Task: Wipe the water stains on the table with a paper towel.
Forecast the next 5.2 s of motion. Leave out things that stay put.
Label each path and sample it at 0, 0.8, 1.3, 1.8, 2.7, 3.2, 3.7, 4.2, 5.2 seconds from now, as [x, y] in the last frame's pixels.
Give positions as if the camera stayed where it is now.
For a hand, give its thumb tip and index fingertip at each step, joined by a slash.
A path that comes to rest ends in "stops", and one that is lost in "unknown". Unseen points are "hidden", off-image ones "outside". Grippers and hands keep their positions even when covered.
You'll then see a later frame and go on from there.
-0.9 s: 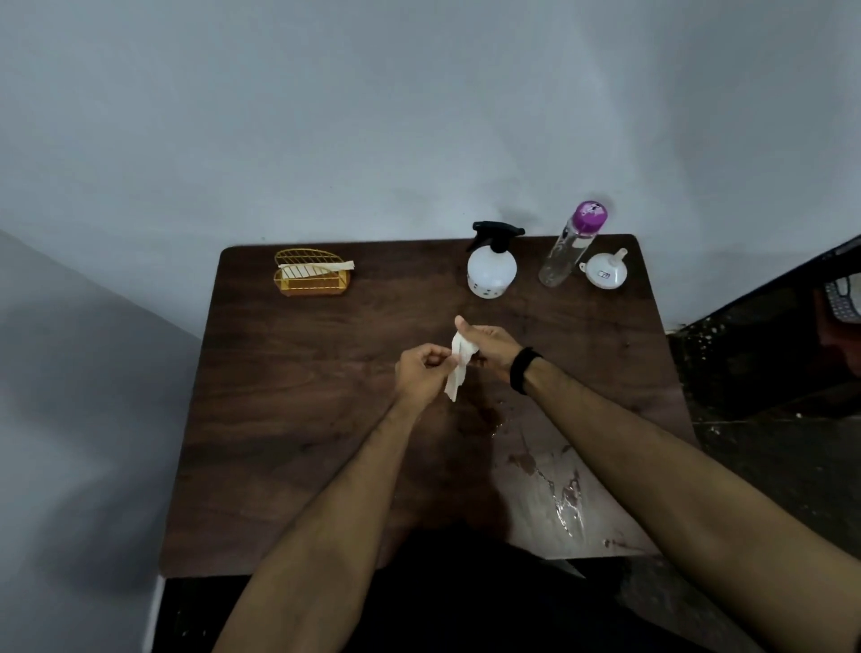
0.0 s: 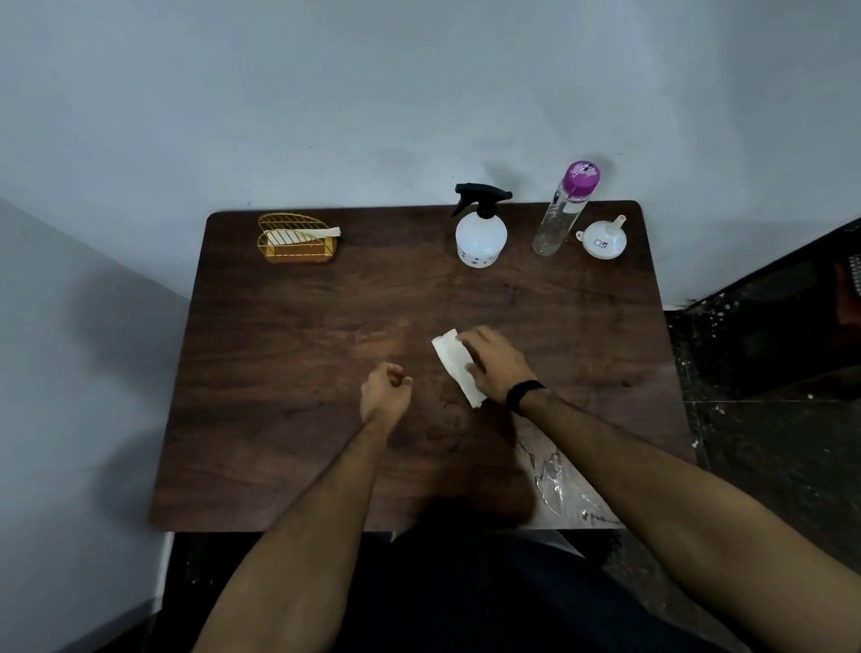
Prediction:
white paper towel: [457, 365] [454, 375] [439, 386] [433, 352] [428, 415] [468, 383] [485, 383] [475, 419] [502, 449]
left hand: [408, 379]/[402, 376] [396, 391]/[385, 358] stops
right hand: [470, 363]/[462, 335] [464, 364]/[458, 362] [445, 390]/[438, 385] [429, 365]/[426, 357] [437, 423]/[427, 414] [476, 392]/[469, 385] [493, 390]/[487, 381] [475, 430]/[472, 422] [503, 459]/[504, 450]

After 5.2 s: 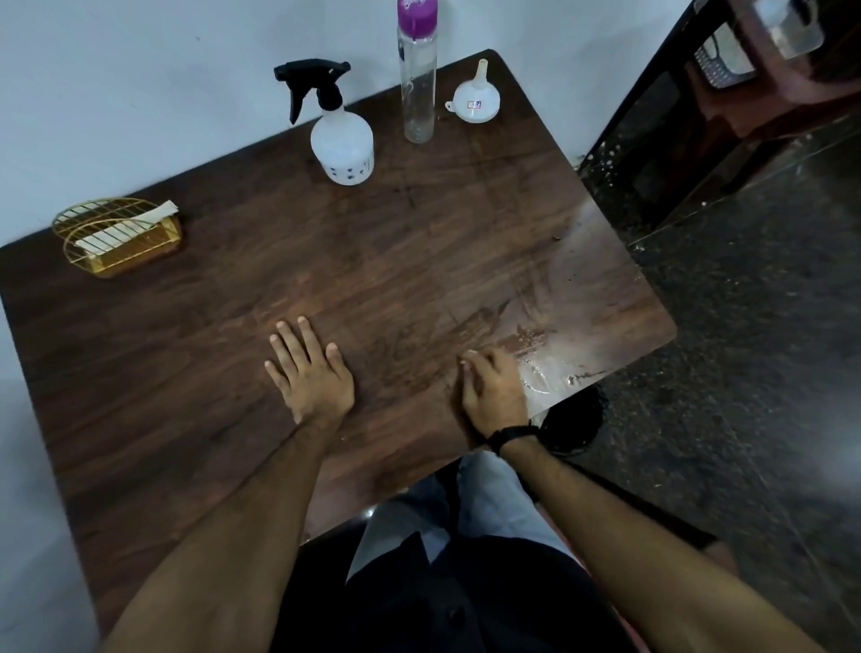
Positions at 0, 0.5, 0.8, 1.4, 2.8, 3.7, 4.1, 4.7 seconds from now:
white paper towel: [465, 358] [486, 302] [411, 350] [358, 357] [325, 289] [368, 315] [414, 273] [476, 305]
left hand: [327, 351]/[297, 328] [327, 351]/[296, 328] [326, 351]/[294, 328] [327, 351]/[296, 328] [281, 346]/[253, 325] [283, 347]/[252, 325] [286, 347]/[256, 326] [372, 353]/[340, 323]
right hand: [471, 367]/[468, 358] [494, 299]/[490, 298] [415, 362]/[413, 348] [374, 371]/[360, 361] [321, 286]/[318, 287] [375, 311]/[368, 311] [411, 274]/[407, 270] [471, 302]/[473, 297]

